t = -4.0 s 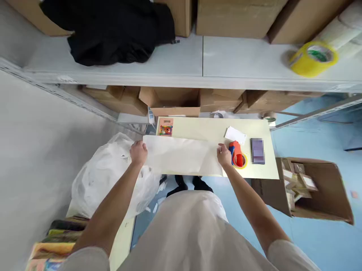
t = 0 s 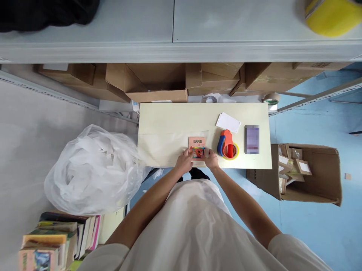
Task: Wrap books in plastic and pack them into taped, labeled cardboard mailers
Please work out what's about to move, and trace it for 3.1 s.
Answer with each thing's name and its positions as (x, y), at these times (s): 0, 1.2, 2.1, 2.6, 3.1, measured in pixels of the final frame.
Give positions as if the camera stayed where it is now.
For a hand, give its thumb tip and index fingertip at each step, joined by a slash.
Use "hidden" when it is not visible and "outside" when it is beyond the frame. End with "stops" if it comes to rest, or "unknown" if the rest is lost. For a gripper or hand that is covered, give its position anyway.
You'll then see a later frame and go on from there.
small orange book: (197, 148) (191, 141) (191, 145) (194, 142) (185, 145)
white plastic wrapping sheet: (174, 149) (175, 144) (179, 146) (185, 144) (182, 146)
left hand: (192, 163)/(195, 153) (185, 142)/(191, 149) (189, 148)/(187, 146) unknown
right hand: (202, 155)/(205, 151) (194, 151)/(191, 148) (198, 152)/(199, 148) (197, 154)/(200, 150) (193, 155)/(197, 150)

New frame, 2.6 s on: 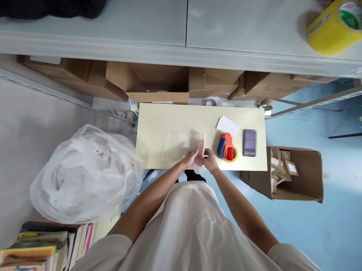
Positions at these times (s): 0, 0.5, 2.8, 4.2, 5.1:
small orange book: (198, 146) (189, 148) (151, 118) stops
white plastic wrapping sheet: (187, 148) (184, 149) (151, 120) stops
right hand: (198, 157)/(201, 153) (194, 157)/(197, 153) (149, 129)/(153, 125) (158, 175)/(160, 169) outside

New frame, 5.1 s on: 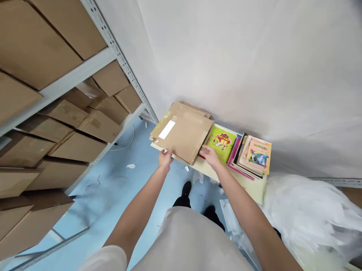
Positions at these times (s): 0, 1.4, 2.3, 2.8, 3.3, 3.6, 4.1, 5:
cardboard mailer box with white label: (181, 132) (251, 197) hidden hidden hidden hidden hidden outside
left hand: (171, 149)/(167, 149) (202, 154)/(199, 152) outside outside outside outside outside outside
right hand: (199, 152)/(201, 146) (276, 218)/(281, 202) unknown

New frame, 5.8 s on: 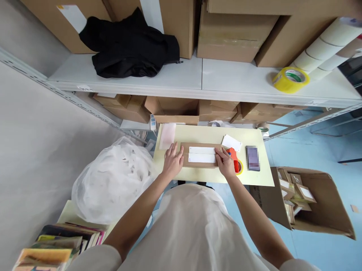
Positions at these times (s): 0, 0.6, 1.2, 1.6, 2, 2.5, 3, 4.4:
blue and orange tape dispenser: (234, 160) (235, 159) (240, 145) (213, 150) (216, 148) (215, 149) (217, 153) (242, 152)
left hand: (183, 157)/(184, 147) (203, 166)/(201, 149) (204, 167)/(202, 149) (204, 168)/(202, 152) (194, 144)/(199, 142) (200, 147)/(199, 149) (174, 149)/(172, 151) (185, 168)/(188, 143)
right hand: (218, 156)/(215, 150) (229, 163)/(231, 159) (247, 145)/(247, 154) (216, 142)/(221, 149) (220, 142)/(224, 149) (220, 144)/(226, 151) (219, 149)/(228, 153) (239, 147)/(249, 153)

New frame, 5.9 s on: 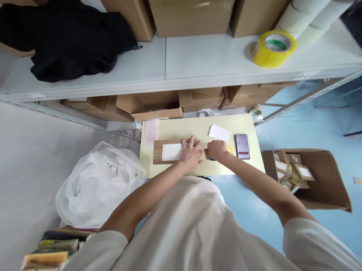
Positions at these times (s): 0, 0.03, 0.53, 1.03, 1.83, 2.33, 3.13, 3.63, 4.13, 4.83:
cardboard mailer box with white label: (175, 152) (175, 152) (173, 155) (167, 157) (173, 156) (177, 154) (173, 156) (175, 160) (175, 153) (175, 150)
blue and orange tape dispenser: (215, 154) (211, 154) (224, 150) (222, 152) stops
left hand: (203, 162)/(201, 154) (204, 162)/(202, 155) (167, 151)/(158, 137) (159, 162)/(161, 150) (163, 151)/(168, 148) (166, 176)/(163, 159) (159, 149)/(157, 144) (175, 167)/(166, 151) (177, 170)/(163, 150) (172, 160)/(161, 144)
right hand: (205, 148)/(211, 148) (205, 147)/(212, 148) (222, 157)/(223, 153) (207, 163)/(211, 147) (199, 146)/(198, 143) (202, 171)/(205, 158) (210, 148)/(214, 141) (199, 165)/(203, 147) (199, 164)/(199, 137) (198, 159)/(205, 142)

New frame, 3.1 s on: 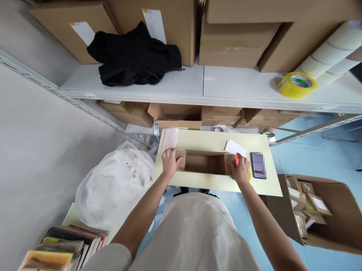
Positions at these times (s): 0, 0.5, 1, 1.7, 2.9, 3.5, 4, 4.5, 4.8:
small orange book: (170, 139) (170, 139) (170, 139) (170, 139) (170, 139) (197, 143) (204, 158) (200, 159) (200, 159)
white plastic wrapping sheet: (170, 139) (170, 139) (170, 139) (170, 139) (170, 140) (196, 144) (205, 158) (200, 159) (200, 159)
left hand: (182, 156)/(180, 151) (196, 176)/(187, 159) (196, 180)/(184, 157) (192, 169)/(183, 151) (166, 148)/(165, 143) (181, 147)/(184, 141) (195, 157)/(201, 153) (184, 170)/(173, 154) (188, 188)/(187, 159)
right hand: (232, 161)/(235, 155) (220, 177)/(224, 160) (219, 176)/(220, 150) (218, 171)/(226, 155) (214, 170)/(227, 155) (215, 170)/(225, 155) (214, 170)/(225, 156) (228, 163)/(238, 152) (230, 175)/(222, 161)

